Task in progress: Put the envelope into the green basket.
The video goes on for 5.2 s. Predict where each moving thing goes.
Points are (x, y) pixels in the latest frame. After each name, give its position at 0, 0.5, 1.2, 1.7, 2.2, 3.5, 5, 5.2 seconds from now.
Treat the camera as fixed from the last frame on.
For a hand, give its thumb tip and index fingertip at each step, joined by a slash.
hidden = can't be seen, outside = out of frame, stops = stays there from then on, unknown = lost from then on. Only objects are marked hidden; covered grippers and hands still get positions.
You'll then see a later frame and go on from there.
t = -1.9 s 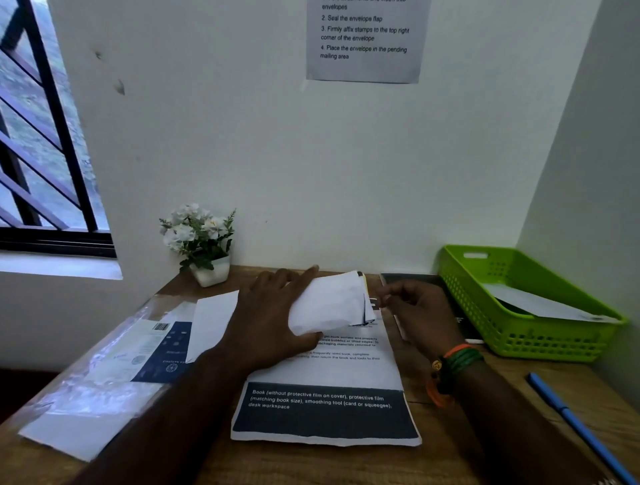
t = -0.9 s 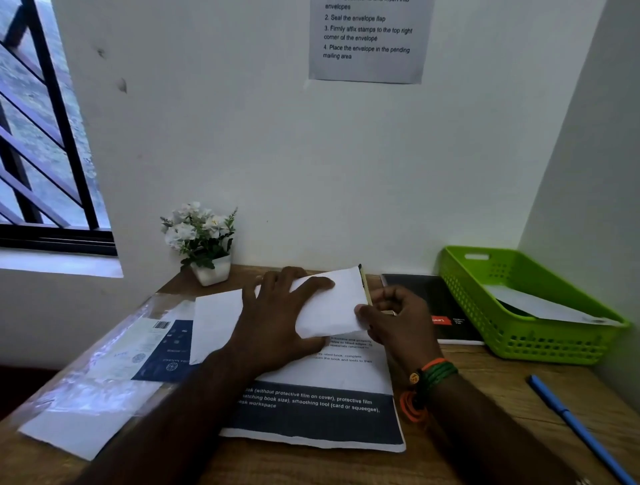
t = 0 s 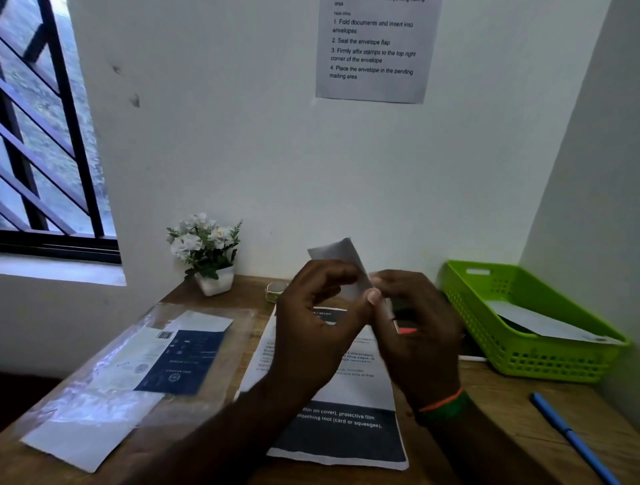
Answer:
white envelope: (348, 262) (336, 286) (315, 333) (313, 347) (318, 349) (323, 352) (323, 352) (312, 351)
small white round container: (275, 292) (275, 292) (275, 292) (275, 292) (283, 290) (347, 307) hidden (259, 293)
small green postage stamp: hidden hidden hidden hidden hidden (359, 301) (386, 323) (392, 329)
left hand: (371, 290)/(359, 271) (294, 265)/(305, 269) (243, 311)/(236, 311) (240, 328)/(239, 311) (287, 293)/(280, 286) (344, 321)/(350, 289) (308, 302)/(306, 280) (369, 362)/(358, 320)
right hand: (375, 289)/(374, 289) (348, 311)/(355, 282) (387, 336)/(390, 319) (386, 338)/(380, 334) (372, 323)/(370, 325) (357, 308)/(361, 301) (392, 318)/(392, 322) (395, 328)/(397, 334)

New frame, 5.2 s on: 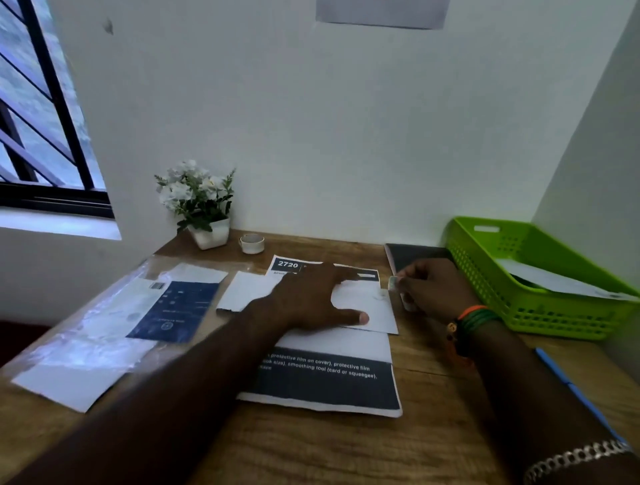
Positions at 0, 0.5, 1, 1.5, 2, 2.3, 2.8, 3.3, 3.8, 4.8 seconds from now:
white envelope: (308, 303) (297, 324) stops
small green postage stamp: (393, 284) (376, 301) (373, 306) stops
left hand: (367, 315)/(357, 275) (363, 341)/(354, 301) (361, 343)/(356, 301) (360, 342)/(356, 300) (361, 342)/(355, 301) (361, 342)/(364, 298) (362, 341)/(367, 301) (362, 342)/(371, 307) (362, 343)/(365, 312) (361, 345)/(363, 311)
right hand: (396, 283)/(398, 288) (380, 296)/(384, 300) (376, 302)/(375, 304) (372, 302)/(374, 306) (372, 302)/(376, 307) (371, 304)/(375, 302) (404, 291)/(381, 295) (381, 312)/(370, 307) (369, 305)/(369, 306) (376, 312)/(370, 299)

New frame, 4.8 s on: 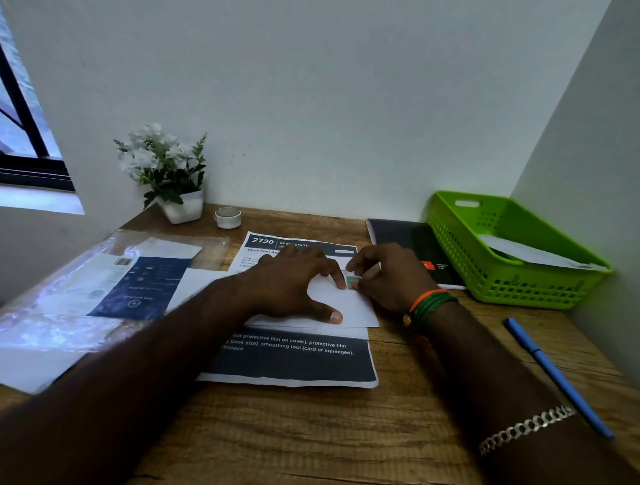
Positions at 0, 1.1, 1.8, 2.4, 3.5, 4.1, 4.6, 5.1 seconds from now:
white envelope: (275, 298) (276, 300) (275, 300) (278, 299) (295, 283) (318, 249) (428, 236) (567, 248)
small green postage stamp: (352, 282) (351, 282) (352, 281) (352, 279) (371, 258) (399, 234) (550, 237) outside
left hand: (341, 318)/(343, 285) (341, 318)/(339, 286) (340, 317)/(339, 287) (341, 315)/(339, 284) (310, 257)/(298, 245) (249, 224)/(241, 221) (323, 193)/(324, 201) (508, 249)/(480, 243)
right hand: (356, 285)/(350, 272) (370, 327)/(358, 287) (366, 317)/(344, 271) (371, 318)/(347, 287) (374, 262)/(376, 269) (398, 238)/(397, 244) (544, 243)/(539, 248) (621, 267)/(615, 267)

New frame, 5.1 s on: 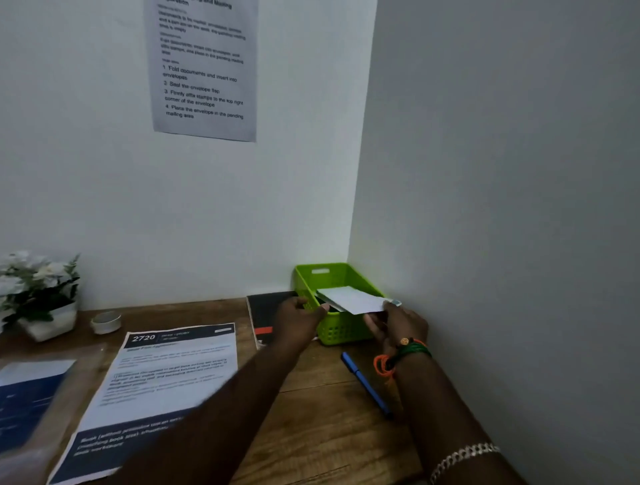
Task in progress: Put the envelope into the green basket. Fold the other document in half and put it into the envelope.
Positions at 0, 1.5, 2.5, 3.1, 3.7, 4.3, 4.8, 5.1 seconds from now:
printed document with dark bands: (163, 388) (154, 386) (161, 379) (176, 381) (176, 381) (179, 382) (179, 383) (174, 381)
small green postage stamp: (395, 303) (379, 304) stops
left hand: (326, 307)/(314, 305) (165, 358)/(154, 322) (162, 312)/(161, 313) (185, 351)/(193, 332) (189, 347)/(175, 344) (191, 353)/(166, 340) (187, 354)/(162, 340) (190, 345)/(179, 329)
right hand: (381, 305)/(377, 306) (226, 334)/(229, 323) (239, 331)/(224, 322) (197, 358)/(193, 345) (194, 356)/(193, 344) (238, 340)/(240, 332) (231, 335)/(233, 329) (222, 328)/(227, 326)

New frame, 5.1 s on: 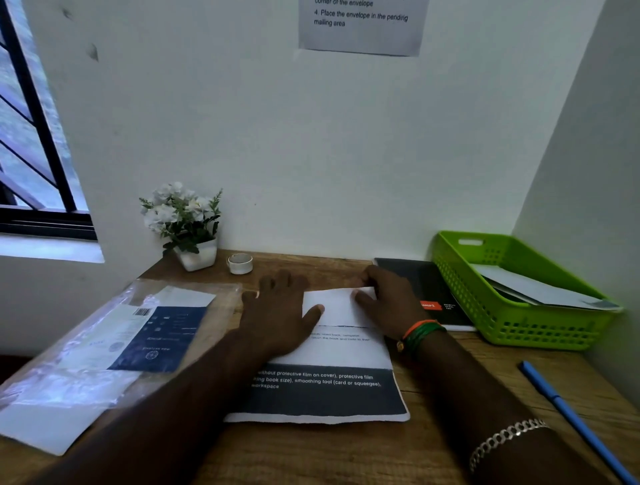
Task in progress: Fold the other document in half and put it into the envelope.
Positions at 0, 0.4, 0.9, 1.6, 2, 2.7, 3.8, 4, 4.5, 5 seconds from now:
printed document with dark bands: (322, 352) (318, 352) (318, 348) (316, 329) (320, 327) (321, 330) (328, 331) (327, 331) stops
left hand: (320, 304)/(308, 284) (305, 276)/(301, 285) (281, 274)/(278, 282) (293, 262)/(278, 285) (301, 309)/(301, 299) (318, 311)/(320, 294) (324, 318)/(312, 298) (323, 319)/(305, 295) (321, 319)/(290, 288) (322, 318)/(293, 286)
right hand: (357, 292)/(362, 291) (355, 287)/(359, 285) (361, 288)/(361, 288) (369, 290)/(366, 288) (360, 318)/(356, 311) (327, 316)/(323, 300) (349, 308)/(346, 301) (365, 301)/(367, 297) (351, 305)/(356, 296) (352, 305)/(357, 299)

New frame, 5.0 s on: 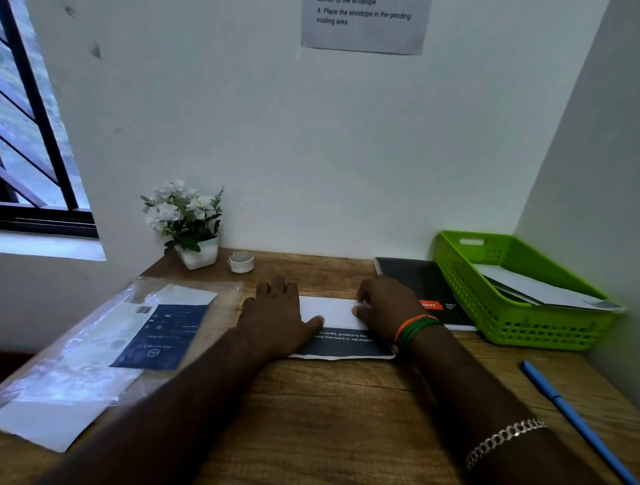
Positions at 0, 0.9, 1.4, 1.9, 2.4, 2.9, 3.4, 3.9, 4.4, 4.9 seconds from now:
printed document with dark bands: (324, 328) (315, 328) (322, 319) (320, 307) (320, 293) (325, 309) (324, 311) (328, 312) (317, 310) (323, 310)
left hand: (323, 318)/(294, 286) (329, 281)/(332, 282) (281, 269)/(280, 277) (282, 265)/(284, 267) (282, 273)/(285, 270) (301, 307)/(294, 301) (305, 319)/(295, 309) (327, 318)/(330, 290) (296, 311)/(281, 303) (325, 316)/(317, 292)
right hand: (353, 305)/(358, 299) (345, 296)/(353, 291) (357, 287)/(365, 284) (371, 277)/(375, 276) (377, 288)/(372, 280) (376, 311)/(374, 310) (352, 322)/(344, 305) (336, 316)/(332, 298) (332, 315)/(331, 299) (331, 317)/(328, 301)

